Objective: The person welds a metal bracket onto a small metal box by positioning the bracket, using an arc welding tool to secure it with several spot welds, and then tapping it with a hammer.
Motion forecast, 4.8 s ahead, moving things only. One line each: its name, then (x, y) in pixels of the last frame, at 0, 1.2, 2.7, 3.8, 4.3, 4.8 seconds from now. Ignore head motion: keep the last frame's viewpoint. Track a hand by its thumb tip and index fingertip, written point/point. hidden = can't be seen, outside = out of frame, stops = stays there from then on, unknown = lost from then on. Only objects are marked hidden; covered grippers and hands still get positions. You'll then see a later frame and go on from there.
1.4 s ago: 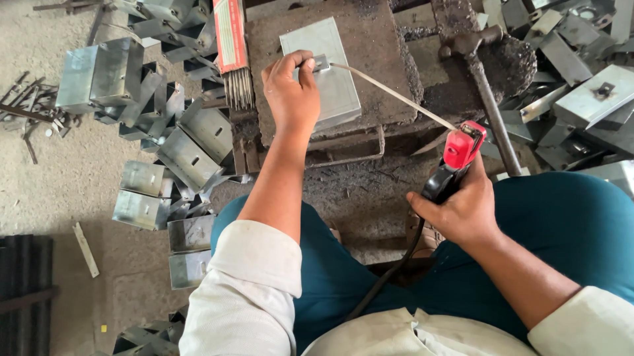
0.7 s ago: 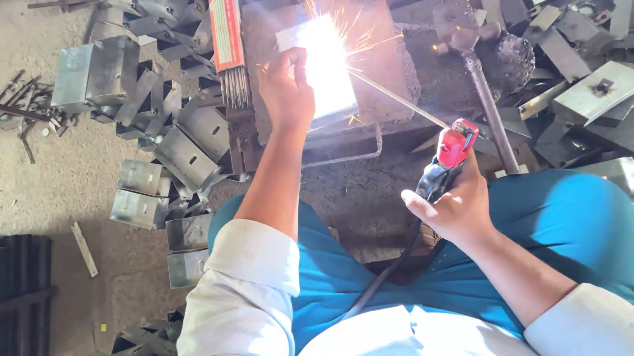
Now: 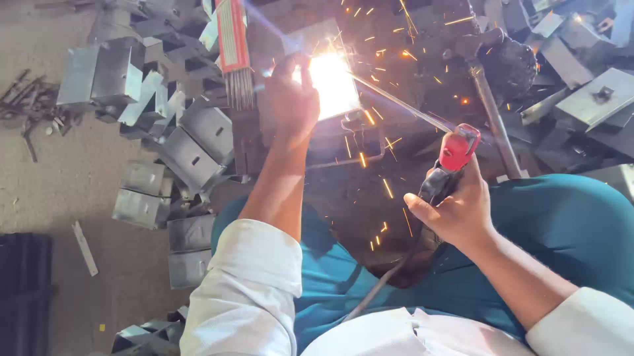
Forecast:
red and black welding electrode holder: (452, 161) (455, 157) (467, 150) (517, 154) (555, 156) (551, 154)
small metal box with ring bracket: (322, 75) (322, 75) (322, 75) (303, 89) (350, 89) (352, 98)
left hand: (305, 66)/(305, 57) (310, 68)/(311, 63) (301, 63)/(296, 53) (275, 116)/(270, 115) (307, 146)/(379, 136) (321, 139)/(302, 76)
right hand: (409, 199)/(445, 148) (409, 195)/(438, 162) (419, 186)/(449, 159) (459, 179)/(490, 161) (507, 166)/(548, 139) (508, 162)/(536, 142)

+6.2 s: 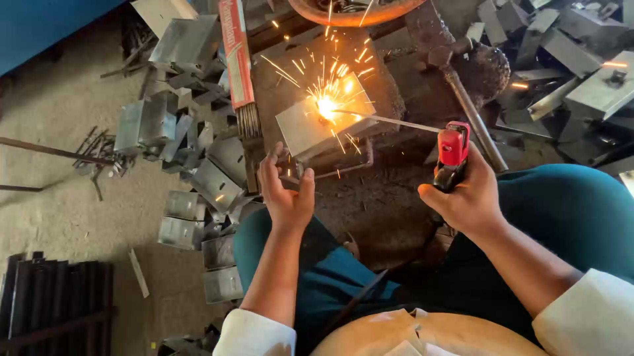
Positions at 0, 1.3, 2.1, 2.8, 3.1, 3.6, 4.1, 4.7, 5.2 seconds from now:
red and black welding electrode holder: (452, 158) (452, 156) (439, 139) (334, 216) (335, 214) (331, 214) (333, 213) (334, 211) (361, 177)
left hand: (308, 172)/(280, 145) (317, 173)/(298, 151) (389, 247)/(386, 218) (386, 235)/(392, 225) (381, 236)/(386, 231) (378, 238)/(387, 227) (380, 239)/(389, 227) (387, 239)/(396, 226) (387, 234)/(386, 207)
right hand: (422, 188)/(439, 159) (420, 185)/(438, 160) (416, 170)/(429, 137) (335, 236)/(331, 197) (337, 234)/(333, 195) (335, 235)/(330, 195) (334, 235)/(331, 196) (336, 231)/(332, 191) (349, 200)/(362, 160)

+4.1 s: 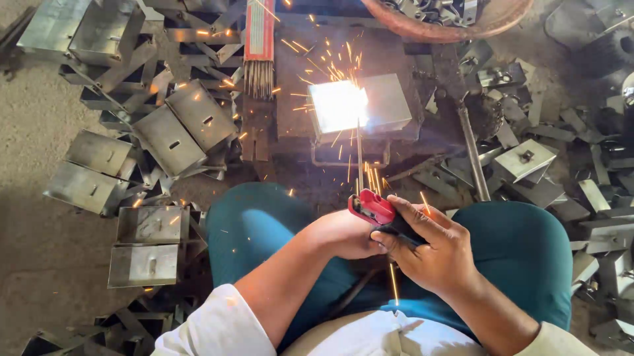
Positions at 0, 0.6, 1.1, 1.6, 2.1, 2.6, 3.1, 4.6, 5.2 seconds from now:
red and black welding electrode holder: (384, 215) (386, 212) (449, 187) (614, 278) hidden hidden hidden hidden hidden
small metal box with ring bracket: (359, 107) (359, 107) (359, 107) (359, 107) (391, 96) (624, 148) outside hidden hidden
small slotted metal box: hidden hidden hidden hidden hidden hidden hidden outside (373, 148)
left hand: (385, 249)/(396, 240) (385, 251)/(395, 240) (382, 246)/(380, 219) (348, 142)/(331, 98) (366, 124)/(373, 58) outside (368, 158)/(364, 121) unknown
right hand: (375, 237)/(392, 196) (378, 233)/(394, 192) (428, 206)/(451, 172) outside/(618, 277) (494, 293)/(483, 293) (521, 296)/(511, 307) outside/(631, 268) (381, 166)/(390, 169) (447, 160)/(444, 175)

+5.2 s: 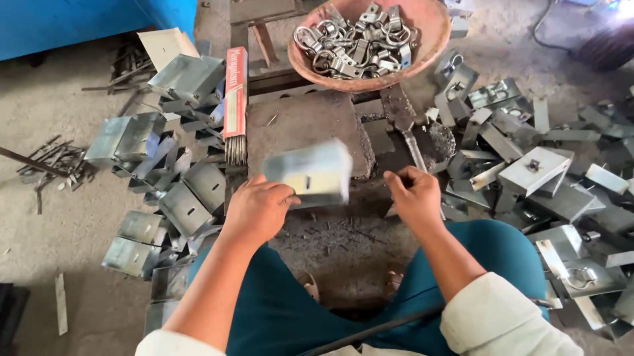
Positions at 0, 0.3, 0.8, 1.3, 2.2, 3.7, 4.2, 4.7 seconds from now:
small slotted metal box: (308, 178) (328, 182) (329, 193) (345, 208) (325, 184) (317, 190) (314, 186) (312, 183)
steel ring bracket: hidden hidden (332, 30) (319, 44) (372, 142) (303, 166) stops
metal-handled hammer: (413, 148) (413, 148) (413, 148) (413, 148) (413, 148) hidden (370, 163) (355, 207)
left hand: (288, 199)/(288, 197) (297, 189)/(300, 186) (352, 83)/(347, 80) (344, 64)/(327, 66) (359, 128)/(362, 134) (300, 145)/(298, 144) (302, 150)/(299, 142) (298, 153)/(295, 147)
right hand: (386, 174)/(391, 187) (375, 194)/(381, 194) (359, 197)/(365, 207) (363, 199)/(367, 210) (367, 184)/(362, 177) (427, 205)/(435, 202) (382, 219)/(390, 217) (385, 241)/(390, 231)

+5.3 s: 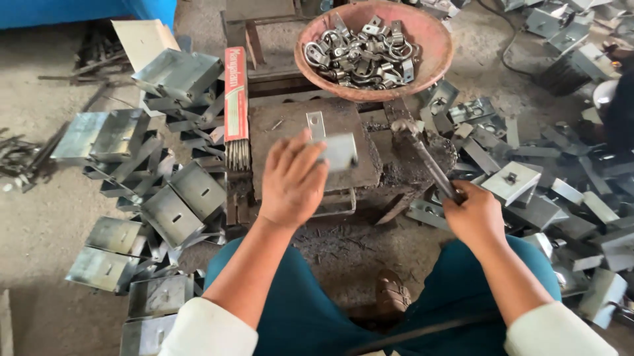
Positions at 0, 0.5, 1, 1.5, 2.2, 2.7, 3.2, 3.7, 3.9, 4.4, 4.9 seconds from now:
small slotted metal box: (327, 155) (319, 161) (319, 153) (339, 172) (375, 197) (368, 202) (366, 197) (358, 201) (355, 199) (353, 191) (365, 216)
steel ring bracket: (316, 127) (318, 155) (318, 146) (348, 167) (392, 197) (394, 202) (356, 193) (344, 197) (341, 195) (340, 189) (349, 202)
metal-handled hammer: (429, 163) (427, 168) (433, 165) (433, 165) (433, 165) (433, 165) (433, 165) (423, 163) (426, 159) (432, 208) (445, 193)
left hand: (321, 169)/(320, 168) (320, 158)/(316, 145) (316, 147)/(316, 141) (313, 153)/(323, 147) (332, 180)/(328, 189) (425, 227)/(392, 216) (338, 189)/(313, 172) (329, 195)/(309, 197) (327, 195)/(308, 196) (324, 189)/(306, 190) (332, 190)/(319, 184)
right hand: (447, 202)/(453, 184) (434, 203)/(437, 179) (501, 195)/(506, 184) (473, 193)/(472, 178) (422, 195)/(411, 194) (413, 201)/(397, 200) (411, 194)/(394, 194) (422, 187)/(437, 175) (425, 188)/(430, 186) (426, 248)/(428, 255) (449, 230)/(452, 227)

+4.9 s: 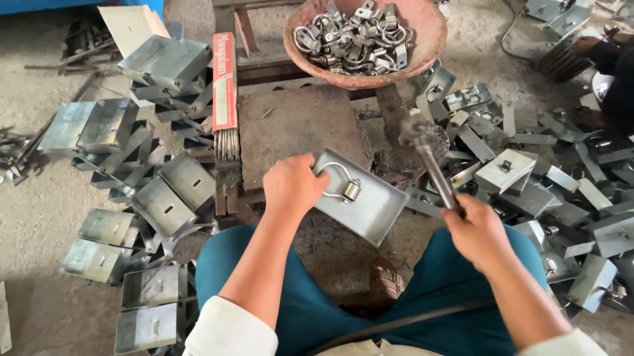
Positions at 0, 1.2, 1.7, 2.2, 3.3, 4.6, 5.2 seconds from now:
small slotted metal box: (357, 197) (298, 139) stops
steel ring bracket: (341, 184) (296, 129) (297, 130) (297, 130) (297, 130) hidden hidden
metal-handled hammer: (436, 173) (421, 151) stops
left hand: (324, 172)/(311, 167) (294, 128)/(294, 117) (289, 127)/(292, 120) (285, 130)/(287, 125) stops
right hand: (440, 210)/(443, 207) (532, 186)/(539, 175) unknown

